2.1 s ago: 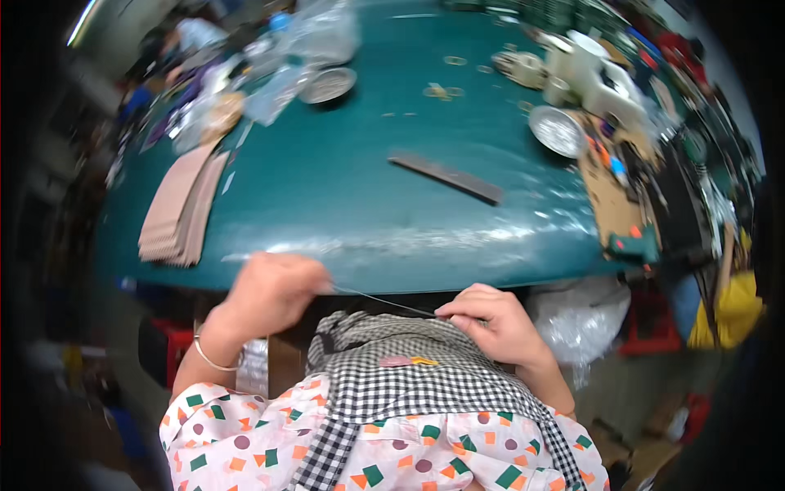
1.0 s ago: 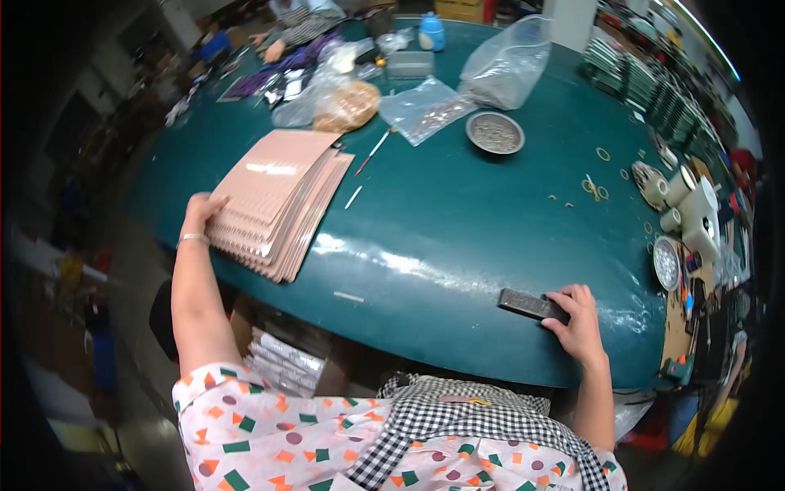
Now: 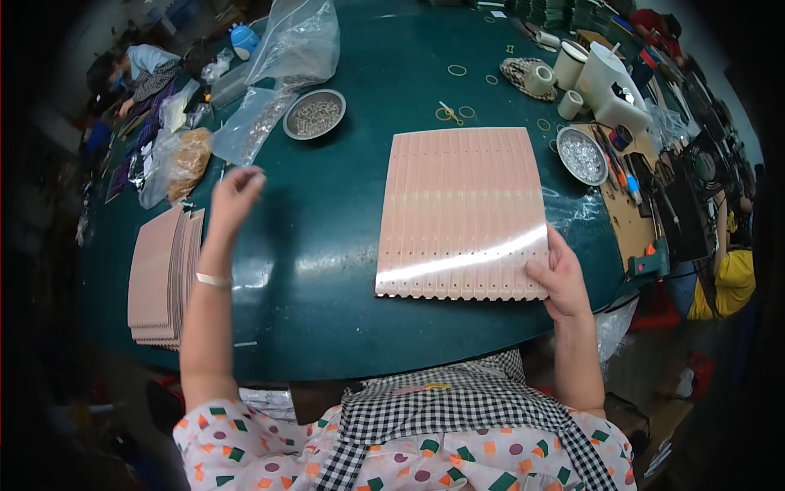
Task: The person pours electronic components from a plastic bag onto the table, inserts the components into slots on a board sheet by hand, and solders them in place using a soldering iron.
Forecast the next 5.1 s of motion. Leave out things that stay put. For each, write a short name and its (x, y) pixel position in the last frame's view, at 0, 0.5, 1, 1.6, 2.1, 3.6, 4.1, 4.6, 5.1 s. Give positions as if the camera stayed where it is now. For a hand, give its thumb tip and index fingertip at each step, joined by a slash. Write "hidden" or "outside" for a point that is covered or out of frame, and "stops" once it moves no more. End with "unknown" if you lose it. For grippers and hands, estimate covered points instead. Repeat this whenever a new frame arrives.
pink circuit board sheet: (462, 209) (443, 223) stops
clear zip bag: (251, 125) (251, 125) (235, 132) (280, 260) (297, 256) (291, 215) (270, 198) (226, 197) (229, 210)
pile of small metal components: (264, 128) (264, 128) (254, 136) (271, 236) (280, 232) (305, 233) (294, 227) (297, 228) (295, 236)
left hand: (261, 179)/(261, 174) (229, 150)/(211, 135) (188, 139)/(188, 144) (357, 288)/(350, 272) (315, 323)/(313, 308) (316, 244)/(290, 195) (303, 232)/(272, 195) (300, 230)/(274, 197) (306, 234)/(284, 196)
right hand: (530, 266)/(532, 218) (510, 271)/(528, 236) (457, 135)/(445, 122) (295, 261)/(295, 235) (320, 279)/(323, 274) (312, 195)/(312, 195) (280, 138)/(287, 135) (233, 136)/(235, 130) (242, 159)/(242, 158)

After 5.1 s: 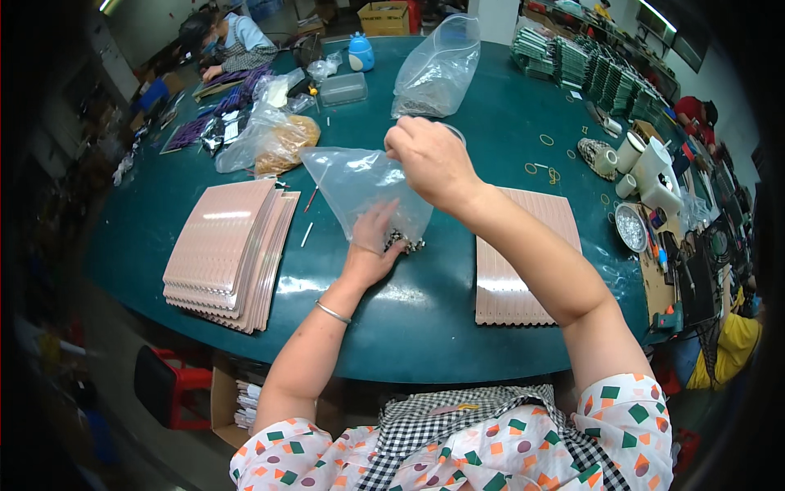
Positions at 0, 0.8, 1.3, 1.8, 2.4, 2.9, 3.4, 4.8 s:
clear zip bag: (370, 193) (589, 187) (663, 386) (617, 381) hidden hidden hidden hidden
pile of small metal components: (402, 241) (397, 226) (393, 215) (393, 215) (393, 215) (391, 214) (399, 218) (391, 219)
left hand: (401, 243)/(394, 203) (395, 248)/(377, 194) (380, 220)/(376, 190) (368, 212)/(362, 189) (376, 216)/(370, 194) (371, 193)/(370, 189) (392, 230)/(383, 204) (366, 206)/(374, 196)
right hand: (396, 152)/(396, 151) (645, 214)/(645, 210) (671, 400)/(676, 398) (616, 388)/(620, 382) (576, 371)/(576, 366) (577, 370)/(582, 361) (596, 402)/(599, 393) (672, 253)/(667, 244)

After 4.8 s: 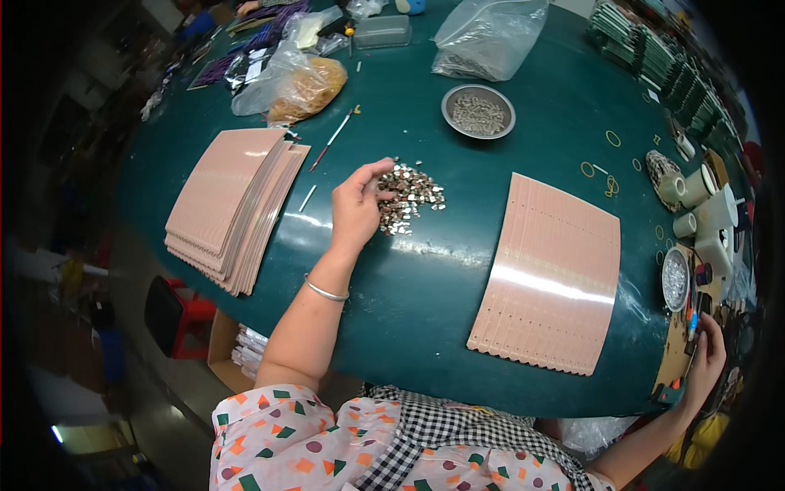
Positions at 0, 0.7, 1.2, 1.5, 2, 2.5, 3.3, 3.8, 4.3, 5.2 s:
crumpled clear bag of components: (741, 289) (741, 289) (741, 289) (747, 287) (740, 288) (746, 276) (752, 273) (748, 268) (727, 239) (756, 278)
left hand: (381, 175)/(393, 164) (342, 177)/(343, 157) (337, 174)/(333, 160) (339, 178)/(335, 167) (340, 180)/(340, 168) (332, 190)/(338, 186) (332, 189)/(338, 184) (327, 178)/(328, 170) (618, 214)/(645, 213) (741, 250)/(755, 226)
right hand: (705, 332)/(704, 318) (734, 281)/(742, 267) (730, 248)/(722, 259) (725, 256)/(721, 257) (720, 249)/(718, 249) (699, 157)/(697, 157) (662, 111)/(656, 107) (741, 267)/(739, 266) (736, 217)/(737, 227) unknown

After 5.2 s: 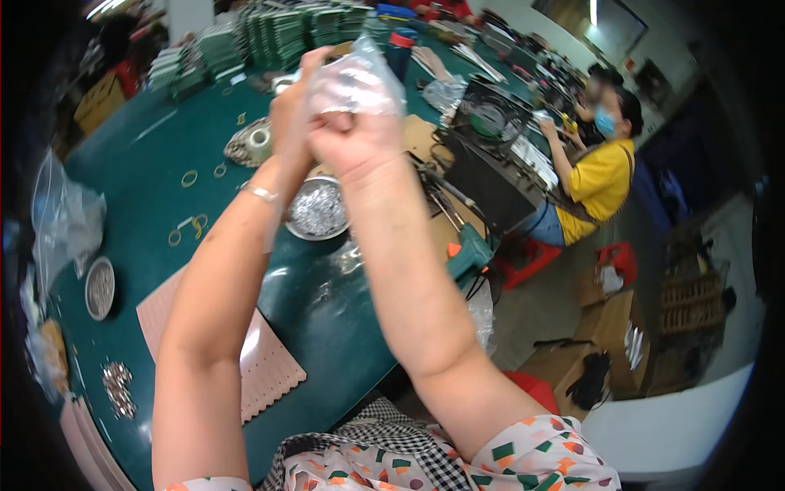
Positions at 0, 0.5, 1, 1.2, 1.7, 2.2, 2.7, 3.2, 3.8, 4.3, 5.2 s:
crumpled clear bag of components: (353, 88) (354, 163) (387, 183) (389, 171) (391, 69) (441, 91) (440, 101) stops
handful of small metal components: hidden hidden (383, 231) (379, 220) (362, 305) (372, 308) (376, 286) (162, 365) (132, 374) hidden hidden
left hand: (342, 92)/(334, 52) (344, 151)/(347, 123) (370, 162)/(383, 142) (380, 146)/(383, 129) (393, 89)/(393, 81) (420, 84)/(406, 53) (200, 327)/(198, 313) (153, 405)/(140, 397) (160, 409)/(138, 397) (157, 391)/(152, 380) (131, 388)/(123, 376)
right hand: (358, 56)/(362, 71) (361, 141)/(355, 146) (394, 182)/(388, 191) (390, 178)/(380, 189) (359, 273)/(355, 290) (368, 276)/(366, 293) (367, 255)/(367, 272) (136, 343)/(147, 358) (109, 352)/(126, 352) (107, 348)/(109, 353) (312, 325)/(318, 332)

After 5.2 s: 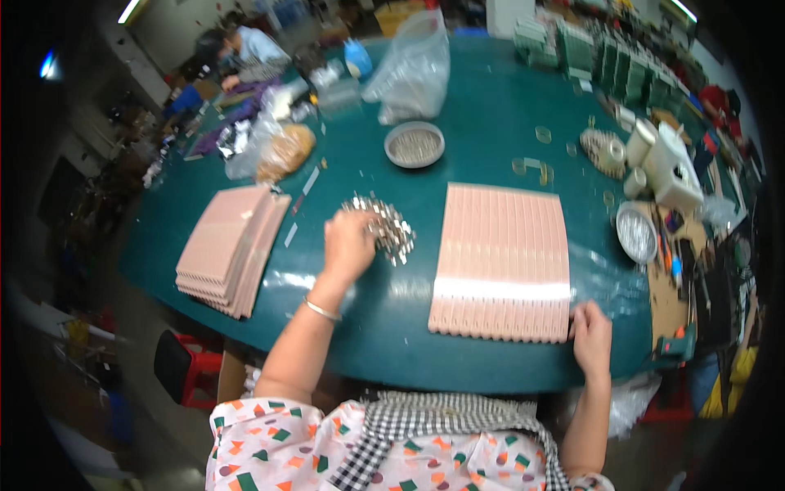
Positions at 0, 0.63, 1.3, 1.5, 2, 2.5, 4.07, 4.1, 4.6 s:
small metal connector: hidden (580, 325) (572, 309) (567, 306) (567, 307) (567, 304) hidden hidden hidden
small metal connector: hidden hidden hidden (473, 296) (478, 312) (487, 311) (559, 304) (558, 304) hidden
small metal connector: hidden hidden hidden hidden hidden hidden (415, 238) (419, 239) (504, 314)
left hand: (373, 232)/(377, 219) (403, 235)/(397, 233) (417, 241)/(413, 239) (466, 300)/(472, 285) (473, 311)/(479, 305) (484, 309)/(486, 291) (410, 241)/(409, 235) (414, 243)/(413, 237) (498, 315)/(499, 294)
right hand: (579, 310)/(577, 318) (594, 326)/(595, 320) (575, 311)/(575, 307) (570, 307)/(571, 302) (571, 309)/(574, 304) (572, 307)/(575, 293) (565, 307)/(567, 302) (564, 307)/(566, 302) (515, 312)/(514, 303)

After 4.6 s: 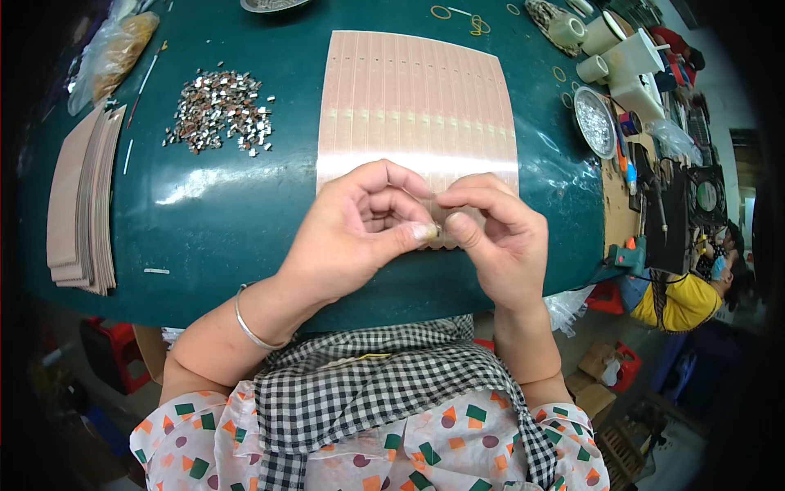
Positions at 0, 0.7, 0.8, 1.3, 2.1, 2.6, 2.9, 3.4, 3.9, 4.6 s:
small metal connector: (438, 228) (494, 201) (507, 190) (494, 194) (485, 200) hidden hidden hidden hidden hidden
small metal connector: hidden hidden hidden hidden (385, 173) (459, 212) (492, 187) (485, 192) (486, 196) hidden
small metal connector: hidden hidden hidden hidden hidden hidden hidden (289, 145) (305, 145) (374, 182)
left hand: (430, 231)/(427, 193) (382, 193)/(394, 164) (298, 118)/(303, 94) (268, 131)/(257, 125) (377, 172)/(380, 162) (402, 216)/(400, 183) (263, 155)/(256, 148) (277, 152)/(273, 144) (292, 149)/(295, 137) (364, 185)/(364, 166)
right hand: (453, 220)/(452, 208) (498, 204)/(499, 195) (513, 196)/(515, 188) (505, 198)/(504, 194) (482, 205)/(482, 188) (462, 212)/(467, 205) (501, 194)/(503, 190) (495, 197)/(495, 193) (496, 196)/(497, 192) (488, 198)/(486, 184)

